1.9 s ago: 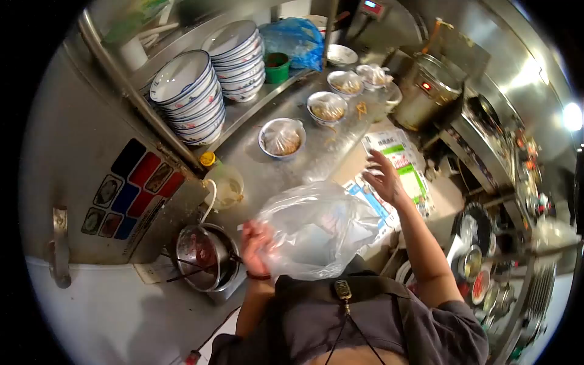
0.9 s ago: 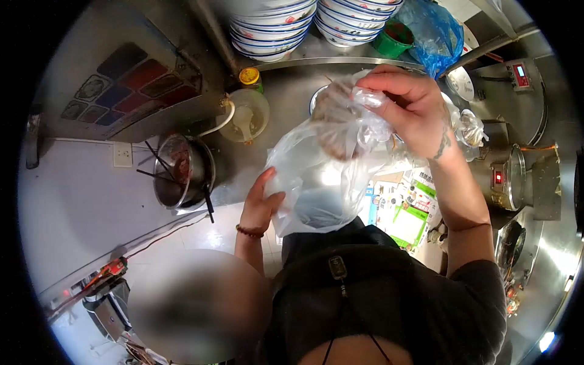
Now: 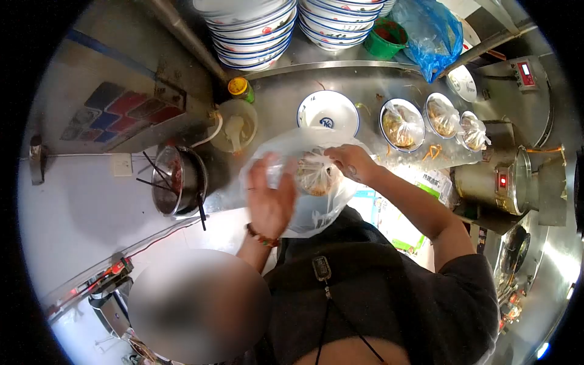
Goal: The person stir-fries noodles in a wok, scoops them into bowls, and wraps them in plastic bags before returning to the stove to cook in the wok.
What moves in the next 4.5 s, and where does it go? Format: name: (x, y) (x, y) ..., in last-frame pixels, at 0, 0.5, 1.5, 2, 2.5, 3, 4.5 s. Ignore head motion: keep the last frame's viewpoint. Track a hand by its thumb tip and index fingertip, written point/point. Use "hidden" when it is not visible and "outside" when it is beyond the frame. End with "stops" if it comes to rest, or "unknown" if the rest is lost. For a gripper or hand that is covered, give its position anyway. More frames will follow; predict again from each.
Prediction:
large translucent plastic carrier bag: (308, 181) (317, 174) (294, 182) (311, 181) (319, 171) (301, 191) (306, 207)
small knotted bag of noodles: (316, 174) (323, 177) (300, 183) (287, 186) (299, 180) hidden hidden
small knotted bag of noodles: (402, 125) (402, 125) (315, 190) (329, 174) (338, 172) hidden hidden
small knotted bag of noodles: (443, 117) (443, 117) (443, 117) (443, 117) (452, 115) (303, 185) hidden
small knotted bag of noodles: (473, 131) (473, 131) (473, 131) (473, 131) (473, 131) (473, 131) (309, 189)
left hand: (294, 188)/(290, 160) (306, 167)/(307, 163) (252, 206)/(253, 170) (235, 225)/(227, 188) (261, 212)/(238, 186) (263, 234)/(248, 200) (270, 232)/(257, 201)
right hand: (336, 163)/(329, 154) (357, 184)/(356, 183) (338, 175)/(324, 175) (422, 127)/(430, 111) (462, 117)/(461, 110) (321, 165)/(317, 156) (346, 184)/(346, 182)

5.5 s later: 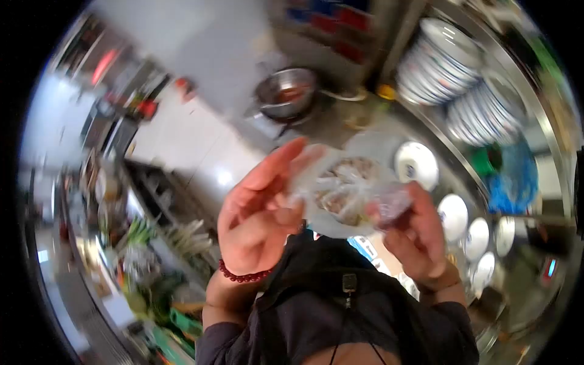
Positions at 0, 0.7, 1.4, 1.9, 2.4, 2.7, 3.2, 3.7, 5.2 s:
large translucent plastic carrier bag: (345, 190) (85, 192) (77, 114) (76, 113) (72, 133) (70, 145) (83, 169) (71, 182) hidden
left hand: (283, 216)/(292, 144) (114, 175)/(107, 153) (72, 167)/(73, 170) (68, 136)/(67, 142) (70, 139)/(67, 145) (71, 140)/(70, 146) (71, 116)/(73, 121) (107, 79)/(110, 80) (405, 164)/(407, 165)
right hand: (382, 238)/(381, 191) (126, 146)/(125, 148) (91, 110)/(94, 107) (80, 119)/(82, 117) (72, 139)/(74, 139) (71, 152)/(72, 151) (75, 178)/(76, 179) (99, 161)/(98, 162) (234, 293)/(236, 292)

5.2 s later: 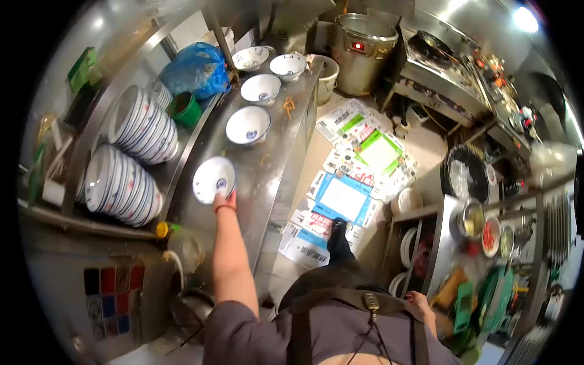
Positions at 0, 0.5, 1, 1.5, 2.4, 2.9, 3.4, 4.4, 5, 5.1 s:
white bowl with blue rim: (214, 180) (245, 86) (243, 85) (259, 50) (278, 37) (228, 36) (152, 77) hidden hidden hidden
white bowl with blue rim: (248, 125) (248, 125) (249, 139) (259, 103) (292, 70) (253, 57) (162, 80) hidden hidden hidden
white bowl with blue rim: (261, 89) (261, 89) (269, 63) (288, 59) (286, 61) (236, 51) (156, 83) hidden hidden hidden
white bowl with blue rim: (287, 67) (287, 67) (287, 67) (291, 68) (288, 69) (240, 58) (158, 86) hidden hidden hidden
left hand: (219, 191)/(220, 188) (238, 152)/(236, 151) (246, 147)/(239, 153) (259, 107)/(253, 112) (281, 69)/(269, 71) (243, 57)/(222, 62) (198, 126)/(179, 135) (215, 179)/(212, 190) (216, 168)/(212, 180) (218, 160)/(212, 172)
right hand: (407, 294)/(406, 292) (292, 88)/(293, 89) (287, 65)/(286, 71) (304, 62)/(304, 55) (302, 63)/(297, 68) (261, 48)/(255, 56) (157, 68)/(153, 79) (143, 85)/(144, 86) (136, 106)/(135, 105) (137, 102)/(136, 102)

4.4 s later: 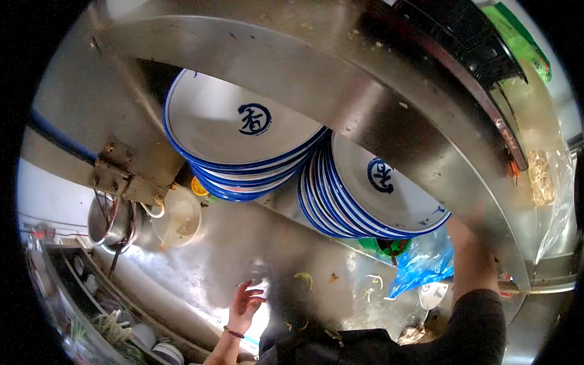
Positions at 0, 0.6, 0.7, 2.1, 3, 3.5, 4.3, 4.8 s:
beige wiping rag: (415, 335) (415, 335) (415, 335) (258, 244) (274, 309) (400, 344) (393, 354) (381, 313)
left hand: (259, 301)/(251, 282) (270, 313)/(260, 292) (279, 319)/(270, 297) outside/(223, 352) (235, 362)/(236, 346) outside/(269, 352) outside/(320, 362) outside
right hand: (449, 172)/(445, 165) (417, 147)/(418, 140) (423, 156)/(425, 146) (274, 268)/(275, 257) (287, 338)/(287, 332) (393, 353)/(402, 349) outside/(404, 362) outside

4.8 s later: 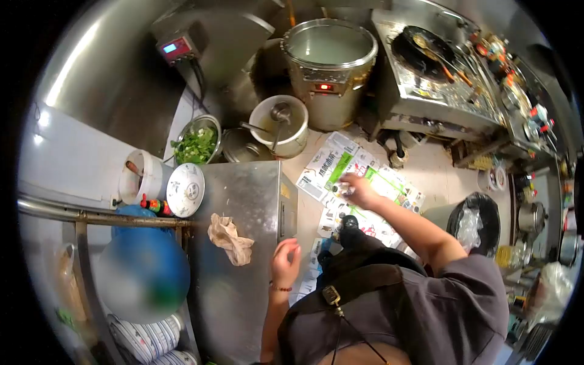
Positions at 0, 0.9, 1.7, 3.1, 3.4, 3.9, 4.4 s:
large steel pot lid: (245, 146) hidden (243, 133) (335, 47) stops
bamboo wok brush: hidden hidden hidden (474, 91) (474, 91) (480, 87) (470, 68)
left hand: (300, 249)/(298, 248) (242, 149)/(245, 150) (241, 134)/(240, 137) (319, 69)/(320, 74) (320, 60)/(323, 65) (465, 83)/(466, 88) (453, 68)/(447, 66)
right hand: (352, 200)/(339, 185) (388, 146)/(391, 156) (344, 117)/(344, 117) (418, 96)/(416, 100) (475, 110)/(476, 111) (478, 92)/(481, 97) (476, 76)/(476, 78)

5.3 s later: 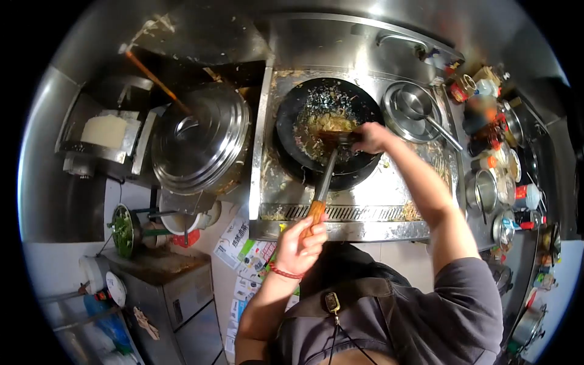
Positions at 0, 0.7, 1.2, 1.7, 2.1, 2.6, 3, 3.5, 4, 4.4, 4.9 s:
long steel ladle with wooden handle: (326, 181) (274, 181) (263, 212) (270, 206) stops
bamboo wok brush: (339, 138) (315, 144) (331, 139) (342, 162) (340, 165) (349, 135) (352, 133) (327, 144) (346, 134) (319, 155) (362, 150)
left hand: (308, 219)/(322, 217) (257, 260)/(249, 243) (276, 278)/(275, 264) (284, 268)/(273, 259) (317, 225)/(318, 225) (322, 231)/(316, 226) stops
right hand: (361, 145)/(360, 135) (334, 156)/(338, 147) (341, 155)/(344, 143) (358, 169)/(350, 160) (353, 164)/(346, 155) (361, 146)/(361, 143) (368, 146)/(368, 140) (331, 156)/(335, 145) (364, 139)/(354, 125) (329, 162)/(323, 142) (369, 152)/(370, 145)

